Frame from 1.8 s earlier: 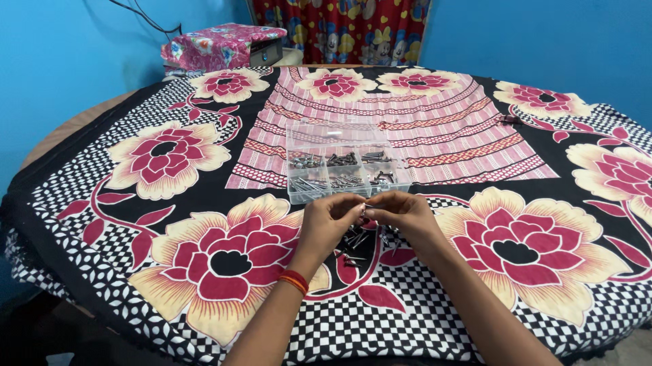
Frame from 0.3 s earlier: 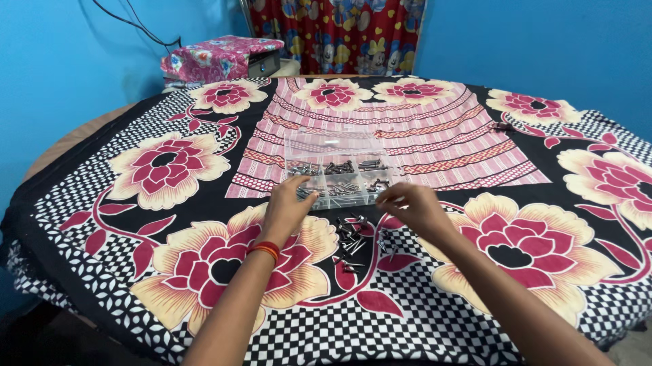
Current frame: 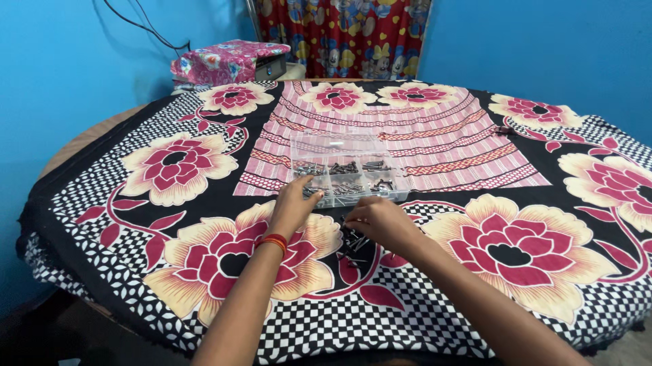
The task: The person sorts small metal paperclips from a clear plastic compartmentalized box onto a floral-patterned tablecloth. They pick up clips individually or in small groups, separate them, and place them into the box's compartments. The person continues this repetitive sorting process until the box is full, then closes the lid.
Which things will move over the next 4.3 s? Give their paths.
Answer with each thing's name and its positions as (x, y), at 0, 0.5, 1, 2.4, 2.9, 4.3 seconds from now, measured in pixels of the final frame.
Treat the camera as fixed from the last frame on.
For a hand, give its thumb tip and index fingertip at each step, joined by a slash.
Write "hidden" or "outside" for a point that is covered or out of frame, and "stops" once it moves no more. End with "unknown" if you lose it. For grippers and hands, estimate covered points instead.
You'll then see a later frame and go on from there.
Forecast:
left hand: (321, 194)/(311, 175) (325, 192)/(315, 177) (369, 206)/(368, 192) (367, 205)/(366, 194) (365, 205)/(364, 193) (362, 199)/(362, 194)
right hand: (349, 225)/(347, 220) (344, 223)/(342, 219) (383, 192)/(376, 187) (372, 204)/(370, 195) stops

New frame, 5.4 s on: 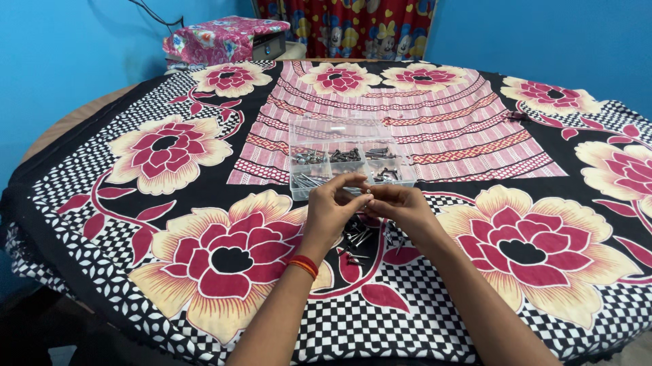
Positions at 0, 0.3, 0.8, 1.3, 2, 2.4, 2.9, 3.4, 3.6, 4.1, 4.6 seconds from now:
small dark screw: (368, 191) (369, 187) (350, 145) (354, 153) hidden hidden hidden hidden hidden hidden hidden
left hand: (366, 196)/(365, 178) (353, 185)/(347, 172) (328, 167)/(310, 148) (325, 177)/(307, 154) (317, 177)/(299, 157) (317, 178)/(300, 155) (354, 185)/(354, 182) (361, 191)/(359, 186) (362, 190)/(360, 188) (362, 194)/(365, 188) (362, 196)/(366, 188)
right hand: (372, 202)/(364, 190) (375, 194)/(373, 187) (353, 152)/(355, 147) (357, 161)/(356, 156) (362, 223)/(356, 216) (358, 214)/(358, 208) (365, 186)/(361, 184) (373, 195)/(370, 184) (372, 196)/(371, 181) stops

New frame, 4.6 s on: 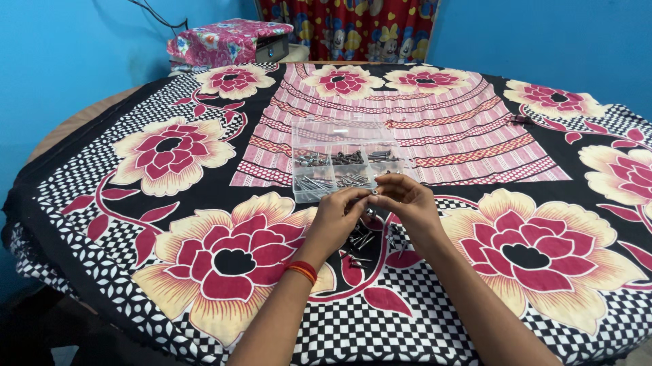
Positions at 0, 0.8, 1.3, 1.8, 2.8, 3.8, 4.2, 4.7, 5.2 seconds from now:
small silver screw: (374, 192) (365, 196) (399, 157) hidden hidden hidden hidden hidden hidden
small silver screw: hidden hidden hidden hidden (368, 186) (370, 192) (371, 194) (368, 191) (358, 169)
left hand: (366, 201)/(370, 193) (364, 192)/(361, 192) (329, 172)/(315, 155) (324, 183)/(309, 162) (366, 194)/(367, 182) (369, 202)/(368, 193) (368, 206)/(369, 196) (360, 188)/(358, 186) (327, 171)/(320, 158)
right hand: (375, 201)/(377, 182) (375, 206)/(374, 198) (399, 166)/(403, 155) (399, 224)/(395, 215) (374, 188)/(371, 185) (375, 201)/(375, 187) (373, 203)/(373, 188) (375, 195)/(373, 190) (355, 172)/(360, 166)

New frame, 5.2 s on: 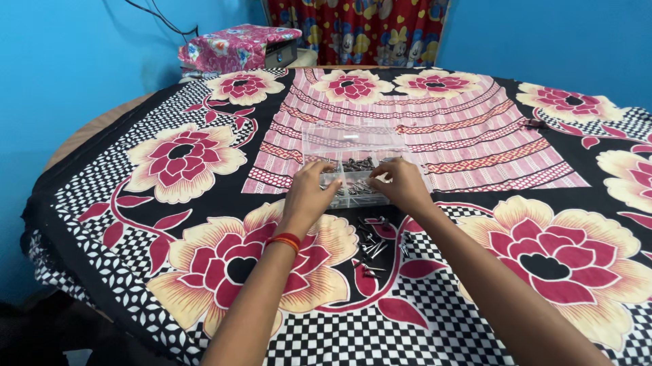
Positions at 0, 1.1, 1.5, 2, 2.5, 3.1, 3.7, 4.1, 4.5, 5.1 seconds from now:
long silver screw: hidden hidden (380, 196) (381, 203) (381, 204) (383, 205) (381, 207) (381, 201) (371, 207) (401, 160)
left hand: (339, 182)/(332, 168) (332, 191)/(323, 179) (364, 196)/(363, 186) (378, 211)/(378, 200) (373, 206)/(373, 200) (376, 211)/(372, 208) (385, 222)/(381, 212) (372, 203)/(370, 201) (365, 197)/(362, 208) (338, 183)/(322, 162)
right hand: (368, 182)/(373, 175) (377, 253)/(376, 247) (387, 195)/(385, 176) (389, 205)/(386, 200) (393, 203)/(390, 200) (392, 204)/(391, 196) (383, 211)/(382, 191) (394, 201)/(387, 197) (379, 216)/(377, 209) (404, 164)/(406, 160)

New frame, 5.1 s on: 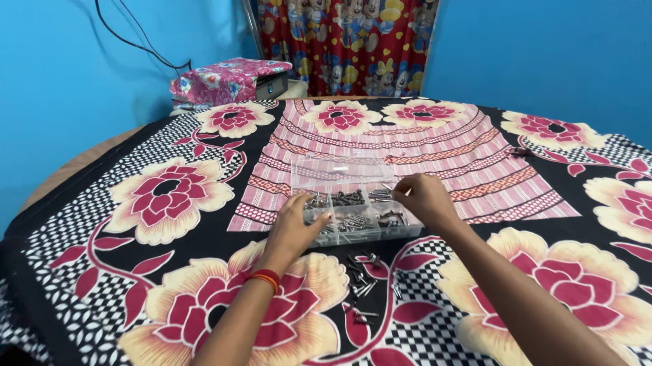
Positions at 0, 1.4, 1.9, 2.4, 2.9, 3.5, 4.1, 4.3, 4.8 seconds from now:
round-headed metal screw: hidden hidden hidden (390, 259) (392, 238) (372, 221) (326, 192) hidden hidden
left hand: (327, 216)/(310, 195) (343, 243)/(343, 224) (345, 248)/(346, 236) (343, 249)/(343, 237) (306, 225)/(299, 203) (310, 227)/(288, 197) (315, 232)/(293, 205) (313, 232)/(291, 205) (322, 232)/(291, 195)
right hand: (394, 195)/(396, 191) (386, 265)/(367, 258) (382, 271)/(370, 263) (398, 245)/(386, 230) (403, 239)/(389, 236) (376, 224)/(373, 223) (328, 190)/(331, 183) (349, 194)/(348, 186) (326, 206)/(320, 204)

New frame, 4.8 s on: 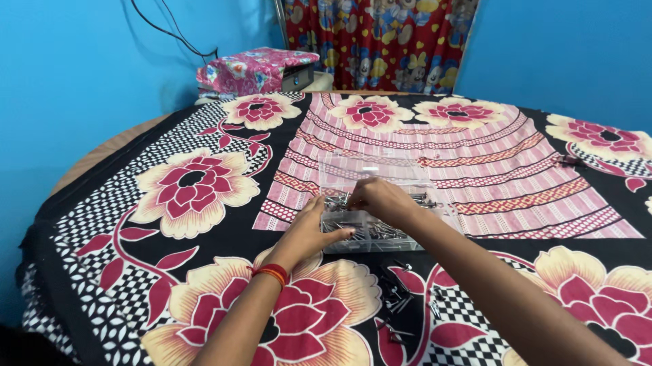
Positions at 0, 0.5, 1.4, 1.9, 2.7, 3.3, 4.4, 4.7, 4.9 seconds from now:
short black screws: hidden hidden hidden hidden hidden (355, 263) (341, 259) stops
left hand: (352, 235)/(320, 194) (353, 239)/(317, 194) (383, 272)/(395, 263) (382, 277)/(379, 269) (373, 251)/(381, 247) (342, 237)/(371, 248) (337, 233)/(355, 240) stops
right hand: (356, 208)/(350, 205) (367, 188)/(367, 182) (408, 288)/(405, 280) (409, 285)/(407, 278) (425, 254)/(406, 239) (385, 252)/(380, 241) (401, 266)/(400, 257) (403, 262)/(403, 259) (413, 251)/(409, 232)

